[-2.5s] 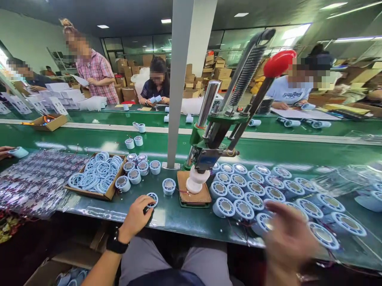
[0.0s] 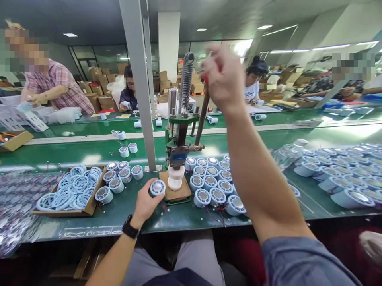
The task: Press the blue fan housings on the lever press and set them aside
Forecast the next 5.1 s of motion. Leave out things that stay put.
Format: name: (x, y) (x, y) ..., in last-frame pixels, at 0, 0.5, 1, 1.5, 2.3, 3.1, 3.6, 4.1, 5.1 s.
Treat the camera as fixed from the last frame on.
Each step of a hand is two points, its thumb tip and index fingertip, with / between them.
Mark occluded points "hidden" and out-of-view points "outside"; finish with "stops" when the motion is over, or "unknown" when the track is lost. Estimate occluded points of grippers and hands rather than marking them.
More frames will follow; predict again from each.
blue fan housing: (158, 189) (175, 178) (177, 181) (177, 181) (174, 177) hidden hidden hidden hidden
blue fan housing: (133, 148) (133, 148) (133, 148) (140, 147) (149, 191) (149, 191) (147, 190) (167, 215) (151, 212)
blue plastic grille ring: hidden hidden hidden hidden hidden hidden (144, 216) (139, 213) (152, 211)
left hand: (163, 196)/(159, 183) (178, 185)/(175, 169) (135, 146)/(132, 143) (141, 152)/(140, 147) (92, 174)/(90, 172) (73, 172)/(74, 172) (141, 211)/(146, 209) (135, 221)/(144, 206) (154, 217)/(147, 198)
right hand: (210, 65)/(206, 53) (217, 57)/(202, 69) unknown

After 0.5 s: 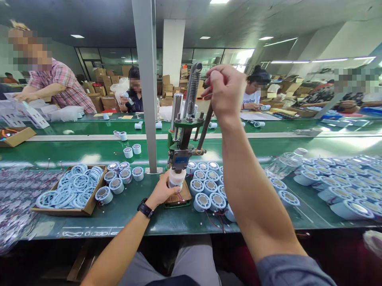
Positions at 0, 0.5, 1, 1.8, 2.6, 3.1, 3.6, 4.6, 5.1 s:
press lever with red knob: (210, 113) (209, 113) (209, 114) (211, 104) stops
blue fan housing: (137, 149) (137, 149) (142, 147) (149, 192) (149, 192) (147, 191) (167, 217) (151, 213) (156, 189)
blue plastic grille ring: hidden hidden hidden hidden hidden (143, 217) (138, 214) (151, 213) (156, 188)
left hand: (179, 187)/(176, 172) (137, 147)/(134, 143) (142, 153)/(142, 148) (93, 173)/(91, 170) (74, 170)/(75, 170) (140, 212)/(145, 211) (134, 222)/(144, 207) (153, 219)/(147, 199) (160, 195)/(157, 183)

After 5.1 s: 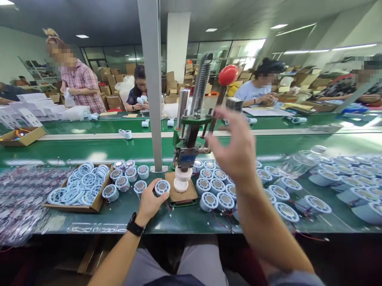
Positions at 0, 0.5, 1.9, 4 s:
press lever with red knob: (220, 99) (220, 103) (258, 180) (220, 104)
blue fan housing: (162, 188) (166, 199) (179, 181) hidden
blue fan housing: (140, 188) (140, 188) (143, 190) (151, 187)
blue plastic grille ring: (162, 187) (166, 199) hidden hidden
left hand: (166, 194)/(163, 182) (170, 209)/(166, 191) (136, 195)/(145, 182) (141, 208)/(140, 197)
right hand: (205, 137)/(206, 113) (223, 69)/(215, 75) (249, 191)/(246, 187) (174, 197)/(170, 187)

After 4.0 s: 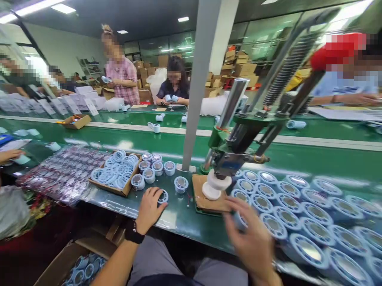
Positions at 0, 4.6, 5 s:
blue fan housing: (169, 168) (169, 168) (178, 198)
right hand: (207, 202)/(203, 190) (289, 224)/(298, 202) (180, 204)/(177, 187)

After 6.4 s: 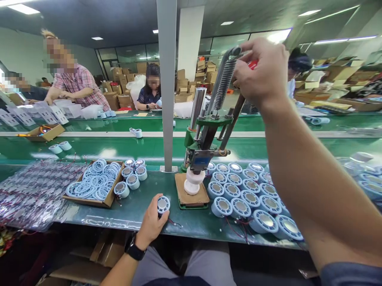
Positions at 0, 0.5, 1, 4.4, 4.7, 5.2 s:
blue fan housing: (122, 190) (122, 190) (122, 190) (122, 190) (159, 192) (168, 212)
blue plastic grille ring: hidden hidden hidden (148, 207) (150, 206) (168, 209)
left hand: (165, 209)/(162, 196) (165, 212)/(163, 196) (163, 212)/(164, 195) (148, 213)/(144, 191) (148, 212)/(150, 197) (168, 215)/(163, 191)
right hand: (237, 59)/(236, 51) (247, 60)/(233, 63) (246, 60)/(236, 64) (184, 197)/(182, 185) (157, 196)/(154, 186) (168, 217)/(171, 199)

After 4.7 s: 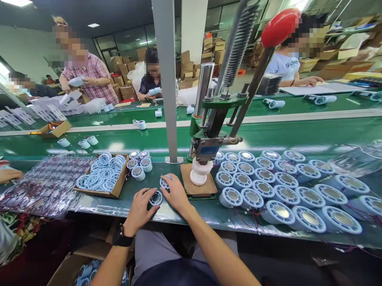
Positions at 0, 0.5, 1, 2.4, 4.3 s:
press lever with red knob: (261, 68) (261, 68) (261, 68) (318, 96) (268, 70)
blue fan housing: (165, 184) (173, 203) (171, 200) (199, 175) hidden
blue fan housing: (138, 173) (138, 173) (138, 173) (160, 186) (177, 184)
blue plastic grille ring: (156, 198) (173, 200) (171, 198) hidden hidden
left hand: (155, 204)/(156, 189) (174, 207)/(168, 184) (175, 201)/(172, 188) (164, 193)/(165, 183) (157, 200)/(154, 186)
right hand: (162, 188)/(159, 178) (175, 208)/(177, 191) (192, 200)/(184, 180) (347, 71)/(313, 61) unknown

